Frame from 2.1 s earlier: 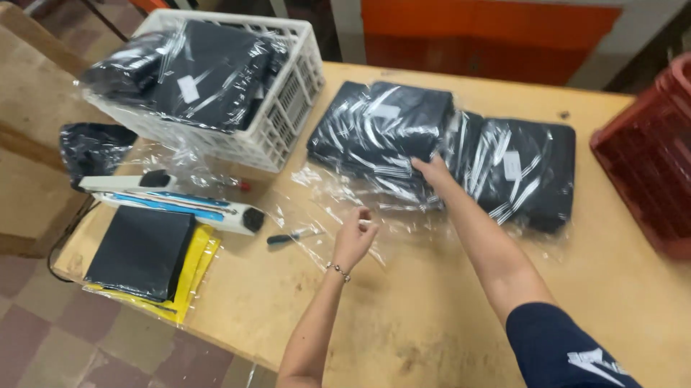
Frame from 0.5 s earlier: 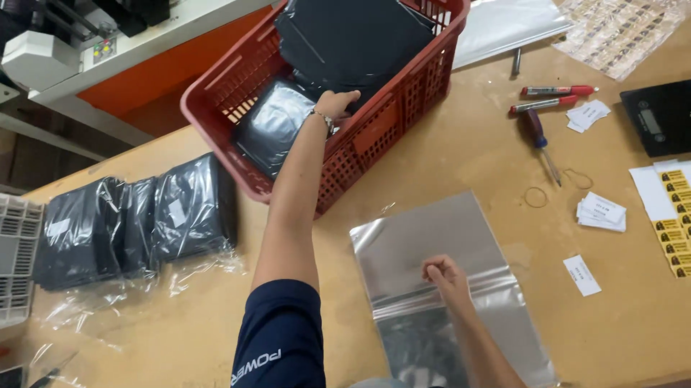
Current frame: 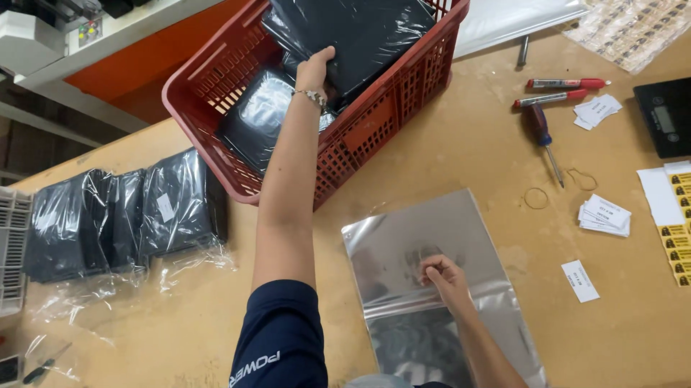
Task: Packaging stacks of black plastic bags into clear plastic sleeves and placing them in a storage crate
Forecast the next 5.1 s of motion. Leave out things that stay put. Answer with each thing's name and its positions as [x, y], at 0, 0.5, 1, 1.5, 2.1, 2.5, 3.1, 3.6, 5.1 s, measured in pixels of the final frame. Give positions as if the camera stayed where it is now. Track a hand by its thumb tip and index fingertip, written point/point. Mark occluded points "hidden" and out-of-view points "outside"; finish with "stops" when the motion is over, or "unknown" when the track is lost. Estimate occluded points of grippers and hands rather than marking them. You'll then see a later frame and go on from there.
stack of black plastic bags: [351, 32] [299, 30] [231, 308] [267, 338] [249, 341] [251, 339] outside [198, 349] [198, 349]
left hand: [332, 47]/[327, 56] [224, 2]/[223, 4] outside/[162, 364] [229, 387]/[218, 376] outside outside [209, 354]/[206, 341] [332, 90]/[329, 82] outside
right hand: [429, 268]/[424, 267] [402, 221]/[365, 217] [268, 296]/[268, 265] [276, 329]/[284, 307] [264, 325]/[262, 310] [282, 368]/[303, 343] [332, 323]/[338, 307] [383, 300]/[380, 294] [386, 297]/[379, 294]

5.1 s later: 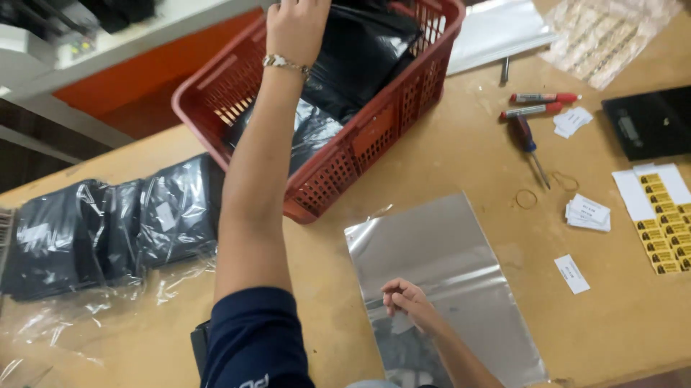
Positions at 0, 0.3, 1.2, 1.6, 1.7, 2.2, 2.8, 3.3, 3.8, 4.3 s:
stack of black plastic bags: [351, 38] [304, 126] [227, 380] [231, 372] [236, 365] [217, 376] [242, 354] [244, 353] [255, 345] [250, 349]
left hand: [313, 9]/outside [193, 84]/[211, 93] outside outside outside outside outside outside outside outside
right hand: [392, 293]/[384, 291] [387, 248]/[344, 249] [241, 314]/[242, 303] outside/[290, 382] outside outside outside outside outside/[287, 374] outside/[295, 377]

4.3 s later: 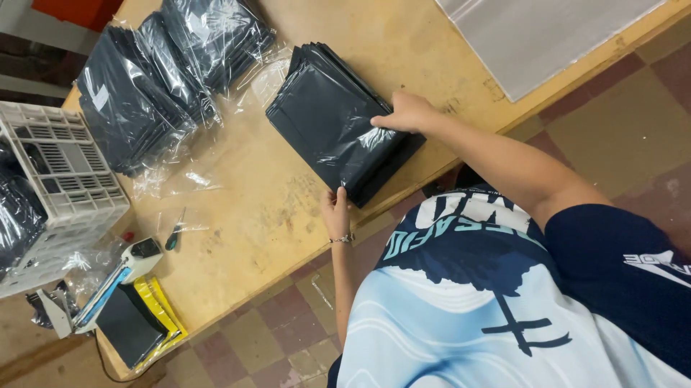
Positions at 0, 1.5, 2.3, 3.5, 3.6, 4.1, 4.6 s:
stack of black plastic bags: [340, 123] [351, 138] [353, 129] stops
clear plastic sleeve: [540, 30] [540, 30] [540, 30] outside outside outside outside
left hand: [341, 189]/[342, 193] [343, 197]/[324, 191] outside outside outside outside outside
right hand: [369, 123]/[394, 112] [403, 141]/[414, 128] outside outside outside outside outside

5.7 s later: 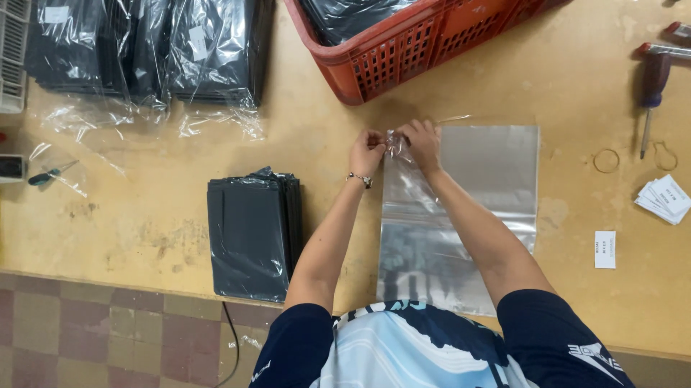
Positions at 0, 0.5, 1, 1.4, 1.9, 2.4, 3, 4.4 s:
clear plastic sleeve: [456, 218] [453, 216] [453, 215] [453, 216] [454, 217] [452, 215] [446, 217] [243, 215]
left hand: [383, 144]/[382, 133] [392, 148]/[389, 142] [389, 149]/[388, 144] [391, 139]/[390, 136] [390, 141]/[391, 137] [393, 138]/[392, 134] [381, 141]/[383, 141] [213, 221]/[179, 207]
right hand: [397, 133]/[399, 132] [395, 135]/[397, 132] [395, 134]/[395, 131] [398, 135]/[398, 134] [396, 134]/[396, 134] [398, 131]/[398, 134] [400, 133]/[402, 131] [297, 188]/[298, 197]

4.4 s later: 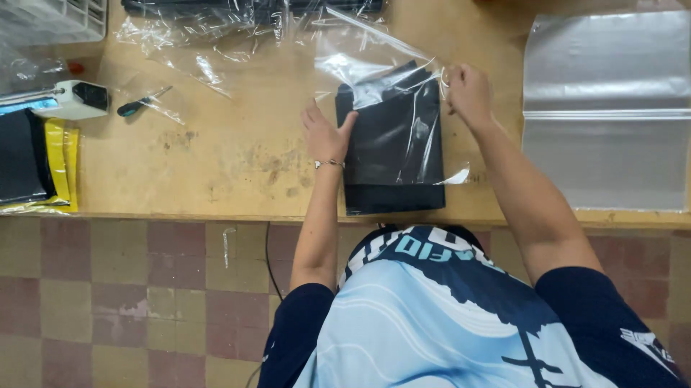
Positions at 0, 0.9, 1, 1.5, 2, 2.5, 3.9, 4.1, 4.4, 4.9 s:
clear plastic sleeve: [389, 108] [388, 90] [378, 96] [397, 107] [410, 107] [406, 100] [388, 14] [380, 13] [390, 18] [365, 14]
left hand: [357, 116]/[317, 104] [387, 159]/[374, 159] [389, 157]/[372, 158] [384, 159]/[384, 162] [389, 169]/[386, 166] [349, 153]/[349, 154] [309, 71]/[300, 73] [288, 47]/[290, 56] [313, 65]/[309, 61] [284, 5]/[274, 41]
right hand: [451, 72]/[447, 86] [409, 154]/[418, 159] [408, 158]/[418, 158] [405, 165]/[417, 166] [399, 171]/[408, 165] [431, 145]/[432, 142] [475, 6]/[472, 4] outside outside [449, 4]/outside

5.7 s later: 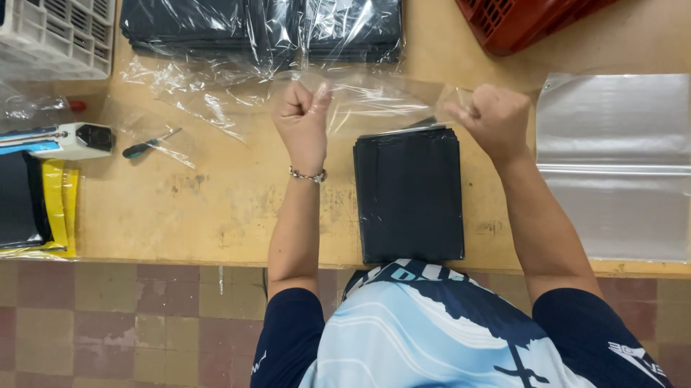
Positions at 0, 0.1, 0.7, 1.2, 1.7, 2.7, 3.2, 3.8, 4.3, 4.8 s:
clear plastic sleeve: [389, 102] [403, 102] [408, 86] [410, 98] [407, 105] [408, 108] [407, 109] [415, 121] [416, 121] [414, 132]
left hand: [327, 85]/[309, 115] [346, 99]/[324, 128] [350, 115]/[349, 115] [359, 143]/[354, 148] [359, 148]/[354, 154] [365, 144]/[365, 166] [370, 144]/[361, 157] [368, 174]/[363, 175] [359, 171]/[357, 171] [363, 174]/[360, 170]
right hand: [451, 98]/[482, 117] [473, 81]/[492, 103] [472, 95]/[475, 97] [448, 128]/[451, 124] [436, 140]/[437, 139] [464, 137]/[466, 146] [449, 140]/[463, 141] [464, 139]/[469, 148] [461, 133]/[459, 129] [457, 170]/[448, 170]

